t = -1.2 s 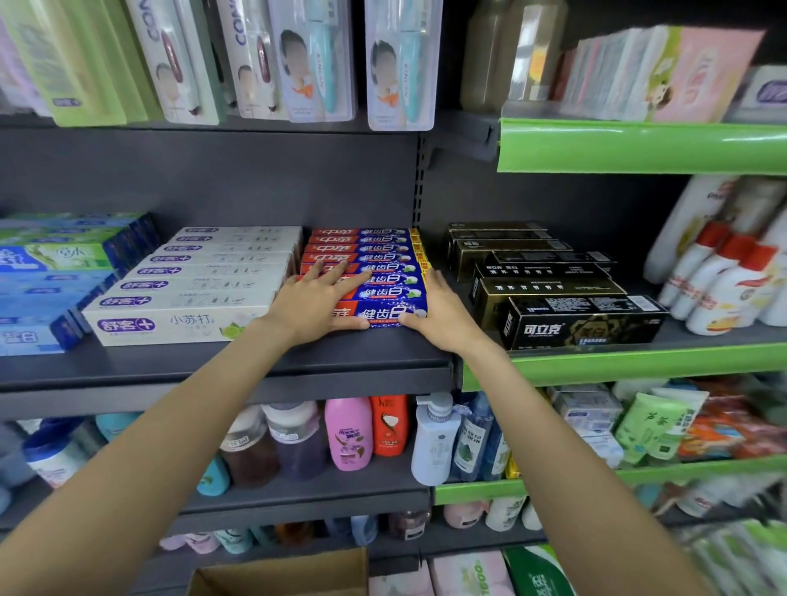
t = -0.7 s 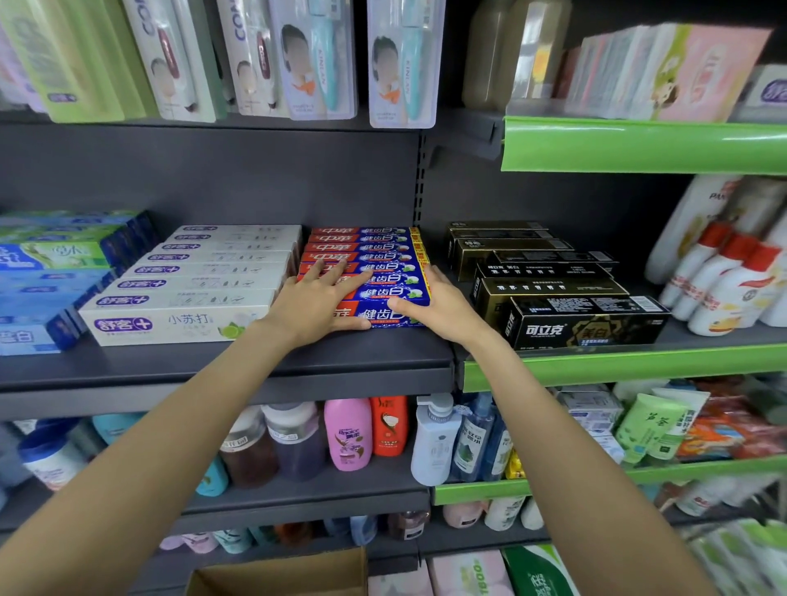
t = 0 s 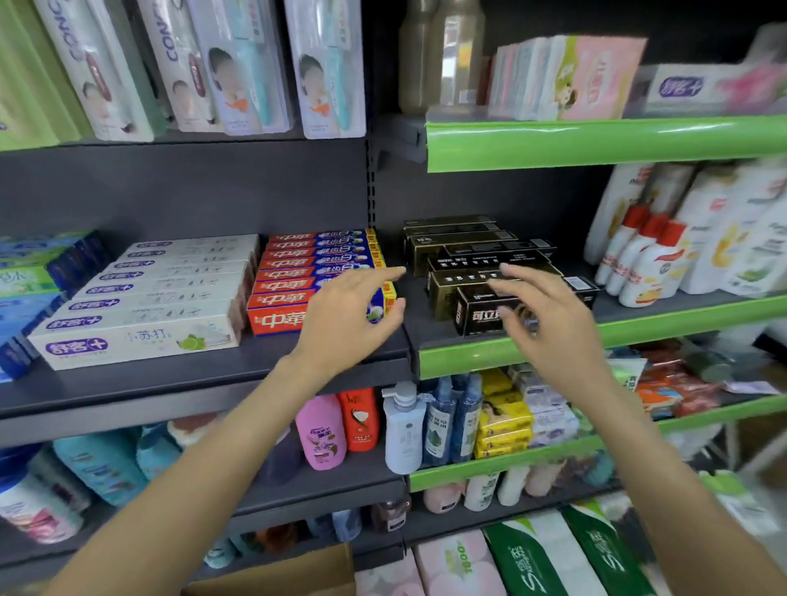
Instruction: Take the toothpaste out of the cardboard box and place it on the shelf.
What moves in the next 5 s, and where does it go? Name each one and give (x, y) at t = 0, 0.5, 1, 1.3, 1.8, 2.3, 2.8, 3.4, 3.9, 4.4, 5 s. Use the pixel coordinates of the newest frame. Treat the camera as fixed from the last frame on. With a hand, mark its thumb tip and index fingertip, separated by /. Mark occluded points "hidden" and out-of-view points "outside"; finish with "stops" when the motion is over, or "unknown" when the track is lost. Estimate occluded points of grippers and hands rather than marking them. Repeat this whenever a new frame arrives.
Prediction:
row of black and gold toothpaste boxes: (489, 270) (492, 273) (485, 273) (484, 272) (479, 272) (481, 272) (471, 274) (465, 277) (461, 276) (473, 272) (468, 271)
left hand: (400, 297)/(402, 266) (508, 313)/(453, 255) (508, 317)/(469, 261) (508, 316)/(467, 258) (518, 309)/(485, 252) (509, 307)/(451, 247) (485, 313)/(438, 258) (485, 280)/(439, 252) (475, 262)/(432, 239) (501, 314)/(473, 261) (497, 313)/(460, 256)
right hand: (500, 306)/(494, 277) (528, 311)/(538, 250) (506, 258)/(510, 241) (500, 259)/(497, 243) (465, 248)/(454, 236) (534, 255)/(529, 241) (516, 270)/(510, 244) (478, 241)/(487, 232) (482, 236)/(487, 229) (551, 308)/(553, 260) (544, 299)/(550, 256)

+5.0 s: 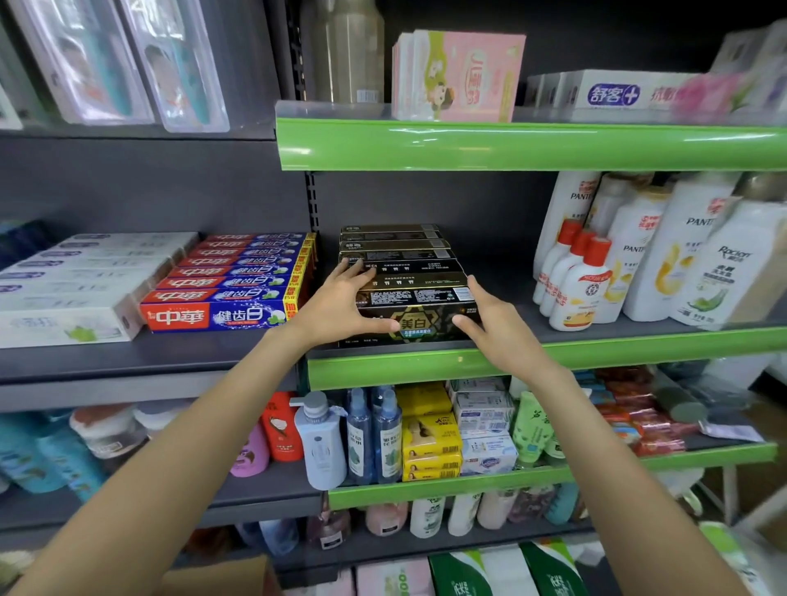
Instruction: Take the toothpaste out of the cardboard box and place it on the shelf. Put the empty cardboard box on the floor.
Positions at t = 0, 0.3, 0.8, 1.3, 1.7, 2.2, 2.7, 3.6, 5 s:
open brown cardboard box: (215, 579) (215, 579) (215, 579) (215, 579) (215, 579) outside outside hidden hidden
left hand: (399, 326)/(376, 265) (398, 324)/(377, 264) (401, 315)/(386, 277) (232, 454)/(245, 439) outside/(88, 591) outside outside unknown
right hand: (453, 315)/(468, 269) (454, 312)/(467, 269) (462, 312)/(464, 283) (322, 450)/(318, 434) outside outside outside unknown

